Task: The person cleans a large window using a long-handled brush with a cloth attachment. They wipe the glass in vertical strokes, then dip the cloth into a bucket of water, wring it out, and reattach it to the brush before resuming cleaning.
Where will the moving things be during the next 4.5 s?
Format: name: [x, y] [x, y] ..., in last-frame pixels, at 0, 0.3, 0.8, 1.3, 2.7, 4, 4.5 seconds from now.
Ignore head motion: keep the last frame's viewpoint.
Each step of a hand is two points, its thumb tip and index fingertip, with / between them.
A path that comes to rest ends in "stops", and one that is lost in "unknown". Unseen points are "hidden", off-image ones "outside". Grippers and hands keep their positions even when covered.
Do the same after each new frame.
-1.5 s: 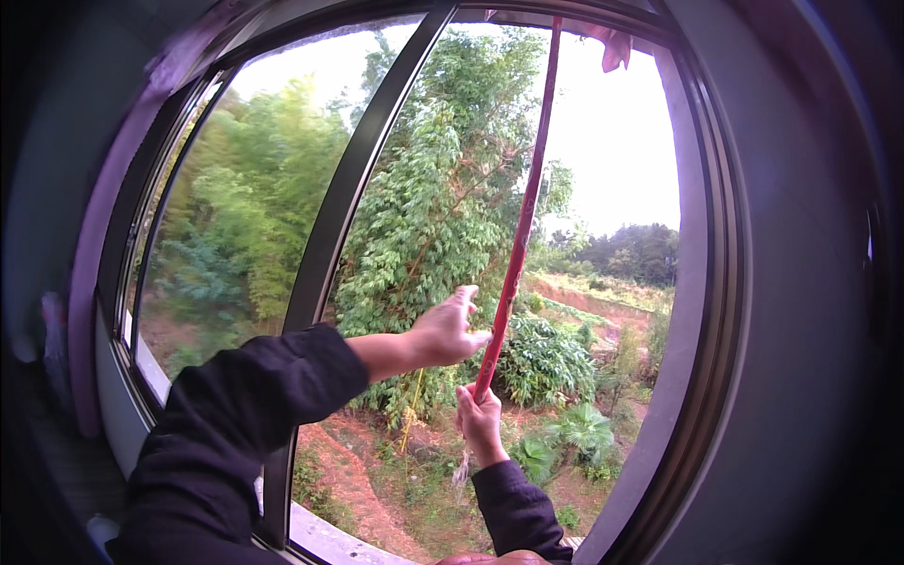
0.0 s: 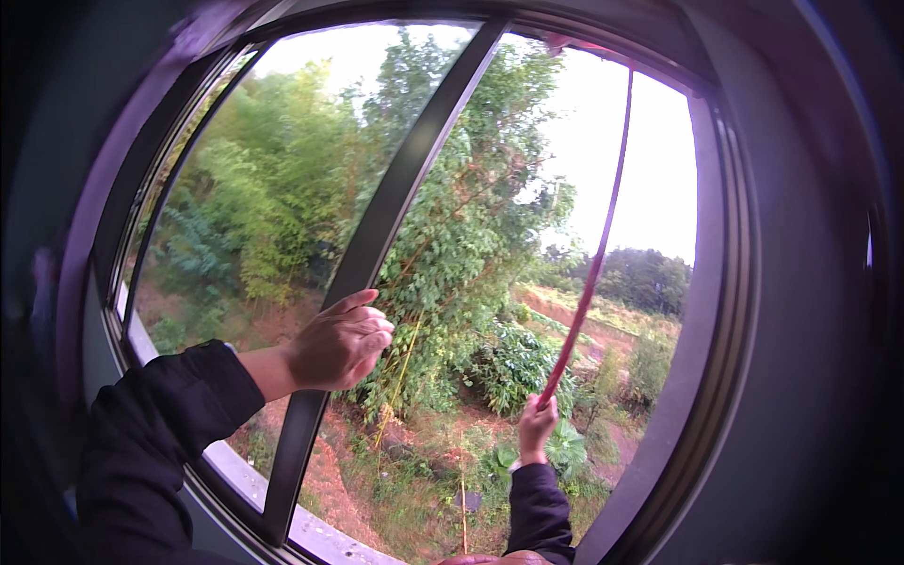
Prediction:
red long-handled brush: [605, 240] [604, 186] [534, 144] [461, 145] [607, 278] [553, 230] [496, 238]
pink cleaning cloth: [565, 41] [615, 5] outside outside [678, 101] [693, 102] hidden
left hand: [372, 351]/[385, 342] [376, 351]/[388, 345] [384, 350]/[386, 344] [383, 350]/[388, 340] [568, 408]/[560, 399] [527, 337]/[514, 347] [499, 313]/[489, 325]
right hand: [533, 397]/[536, 398] [553, 312]/[553, 319] [474, 255]/[476, 260] [418, 258]/[423, 263] [490, 480]/[491, 481] [445, 411]/[448, 412] [444, 400]/[448, 402]

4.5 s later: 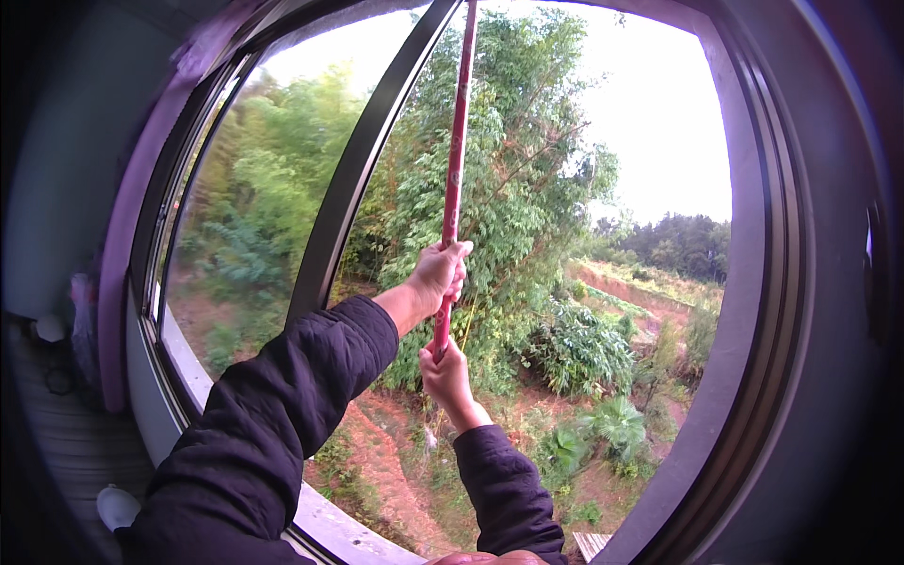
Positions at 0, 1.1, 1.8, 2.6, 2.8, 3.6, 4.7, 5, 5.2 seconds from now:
red long-handled brush: [456, 162] [482, 227] [508, 238] [536, 180] [557, 177] [473, 113] [130, 212] [102, 242] [84, 247]
pink cleaning cloth: hidden [523, 47] [570, 14] outside outside hidden [194, 3] [158, 58] [144, 69]
left hand: [470, 243]/[459, 256] [473, 351]/[467, 359] [419, 465]/[409, 476] [450, 452]/[435, 465] [455, 470]/[444, 481] [348, 475]/[332, 492] [68, 421]/[66, 438] [68, 411]/[65, 422] [63, 399]/[58, 406]
right hand: [423, 349]/[428, 351] [409, 437]/[415, 438] [358, 514]/[360, 520] [380, 521]/[386, 526] [393, 529]/[397, 532] [322, 541]/[327, 548] unknown

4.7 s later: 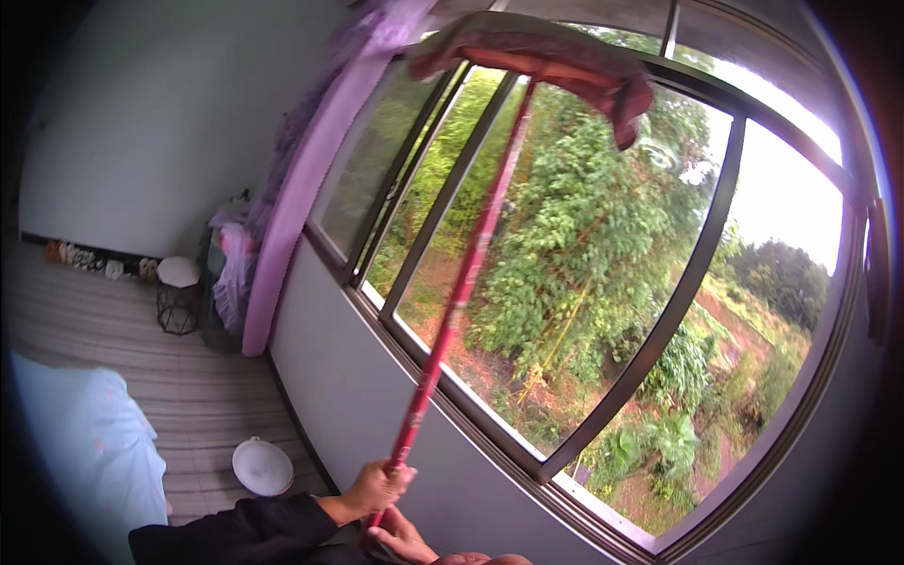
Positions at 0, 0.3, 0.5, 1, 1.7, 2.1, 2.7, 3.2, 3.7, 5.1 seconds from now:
red long-handled brush: [472, 266] [372, 260] [333, 257] [351, 254] [338, 273] [341, 290] [378, 282] [419, 258] [457, 197] [543, 153]
pink cleaning cloth: [544, 49] [442, 66] [412, 68] [431, 67] [412, 86] [469, 150] [454, 139] [473, 132] [484, 88] [539, 31]
dark-framed sliding window pane: [558, 254] [558, 254] [558, 254] [562, 245] [617, 282] [603, 314] [452, 194] stops
left hand: [412, 471]/[402, 486] [331, 437]/[326, 448] [312, 421]/[306, 431] [339, 393]/[335, 403] [325, 406]/[321, 410] [322, 405]/[317, 412] [343, 397]/[338, 406] [393, 350]/[384, 356] [444, 251]/[436, 256] [424, 294]/[426, 273]
right hand: [378, 518]/[379, 504] [467, 462]/[482, 448] [529, 422]/[540, 414] [570, 429]/[575, 433] [641, 468]/[643, 473] [662, 488]/[664, 492] [663, 532]/[674, 526] [392, 408]/[395, 400] [395, 310]/[398, 310] [503, 237]/[502, 239]

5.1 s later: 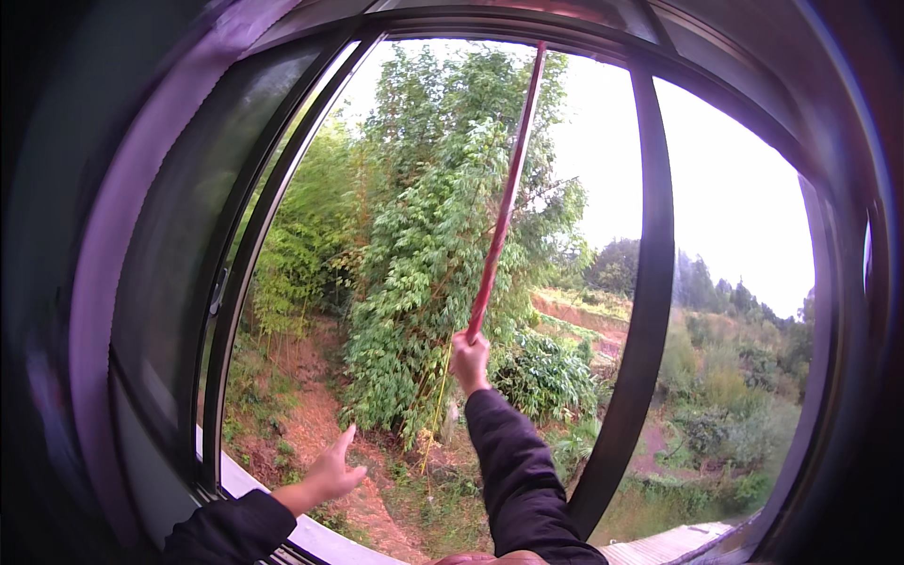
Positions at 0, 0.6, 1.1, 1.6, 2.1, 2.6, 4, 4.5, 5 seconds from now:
red long-handled brush: [510, 191] [531, 190] [537, 225] [507, 163] [458, 129] [415, 130] [451, 219] [527, 248] [504, 223]
pink cleaning cloth: [544, 8] [561, 10] [596, 52] outside outside outside [510, 45] [601, 77] [597, 65]
left hand: [365, 469]/[348, 428] [369, 508]/[367, 494] [367, 513]/[365, 503] [330, 527]/[336, 517] [315, 546]/[318, 542] [319, 546]/[321, 543] [309, 540]/[312, 538] stops
right hand: [458, 334]/[456, 338] [469, 328]/[467, 329] [461, 405]/[460, 404] [465, 285]/[465, 286] [419, 237]/[421, 240] [387, 243]/[389, 246] [401, 440]/[405, 440] [415, 464]/[420, 462] [409, 417]/[411, 416]

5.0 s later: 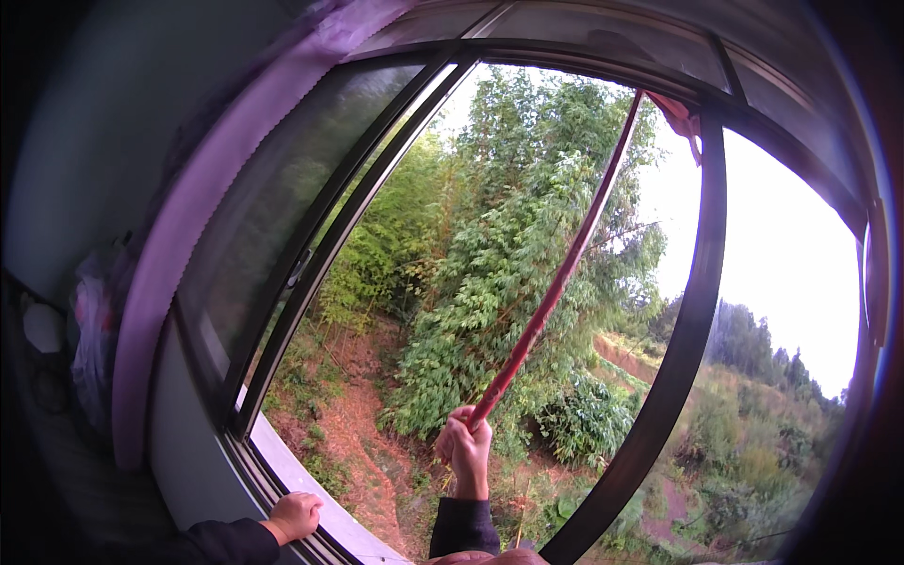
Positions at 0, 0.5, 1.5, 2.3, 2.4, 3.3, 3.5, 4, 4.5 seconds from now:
red long-handled brush: [575, 254] [536, 188] [592, 245] [563, 277] [551, 290] [516, 357] [505, 367] [483, 422] [376, 500]
pink cleaning cloth: [672, 110] [557, 32] [656, 75] [633, 114] [623, 122] [664, 167] [614, 180] [454, 230] [285, 202]
left hand: [316, 508]/[318, 507] [319, 508]/[322, 508] [318, 508]/[322, 508] [320, 509]/[315, 513] [321, 510]/[319, 514] [422, 465]/[429, 440] [461, 444]/[485, 438] outside outside
right hand: [451, 417]/[454, 417] [484, 326]/[484, 327] [492, 397]/[491, 397] [452, 443]/[453, 442] [438, 456]/[439, 455] [388, 559]/[394, 556] outside outside unknown

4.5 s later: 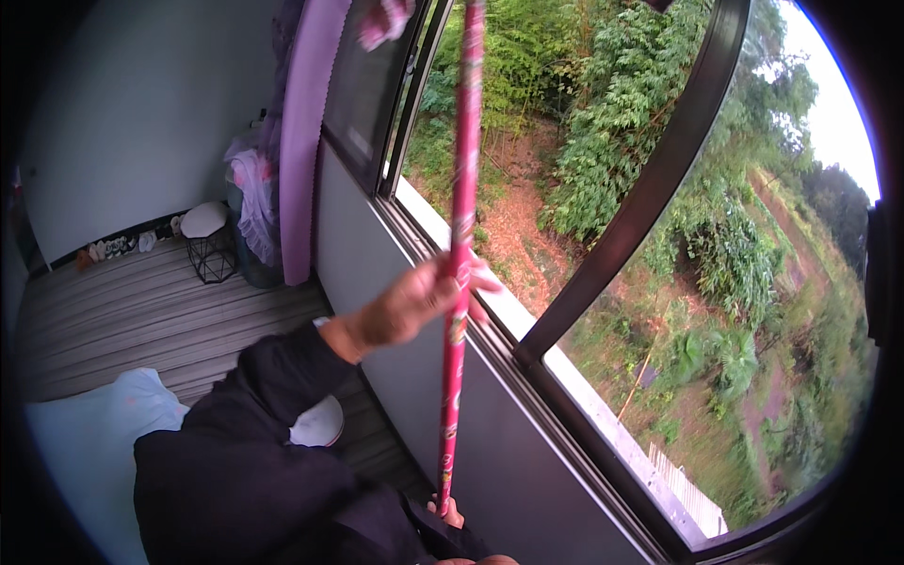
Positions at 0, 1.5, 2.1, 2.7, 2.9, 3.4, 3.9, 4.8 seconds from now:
red long-handled brush: [465, 198] [303, 464] [353, 519] outside outside [391, 553] [448, 564] [399, 531]
pink cleaning cloth: [384, 21] [324, 400] [316, 426] [310, 412] [305, 406] [316, 422] stops
left hand: [458, 284]/[488, 264] [298, 412]/[274, 363] [282, 397]/[286, 395] [284, 371]/[289, 371] [280, 366]/[286, 363] [290, 432]/[287, 427] [292, 460]/[294, 460] [297, 475]/[297, 474]
right hand: [430, 504]/[436, 498] [364, 554]/[371, 550] outside outside outside outside outside [375, 494]/[382, 487]

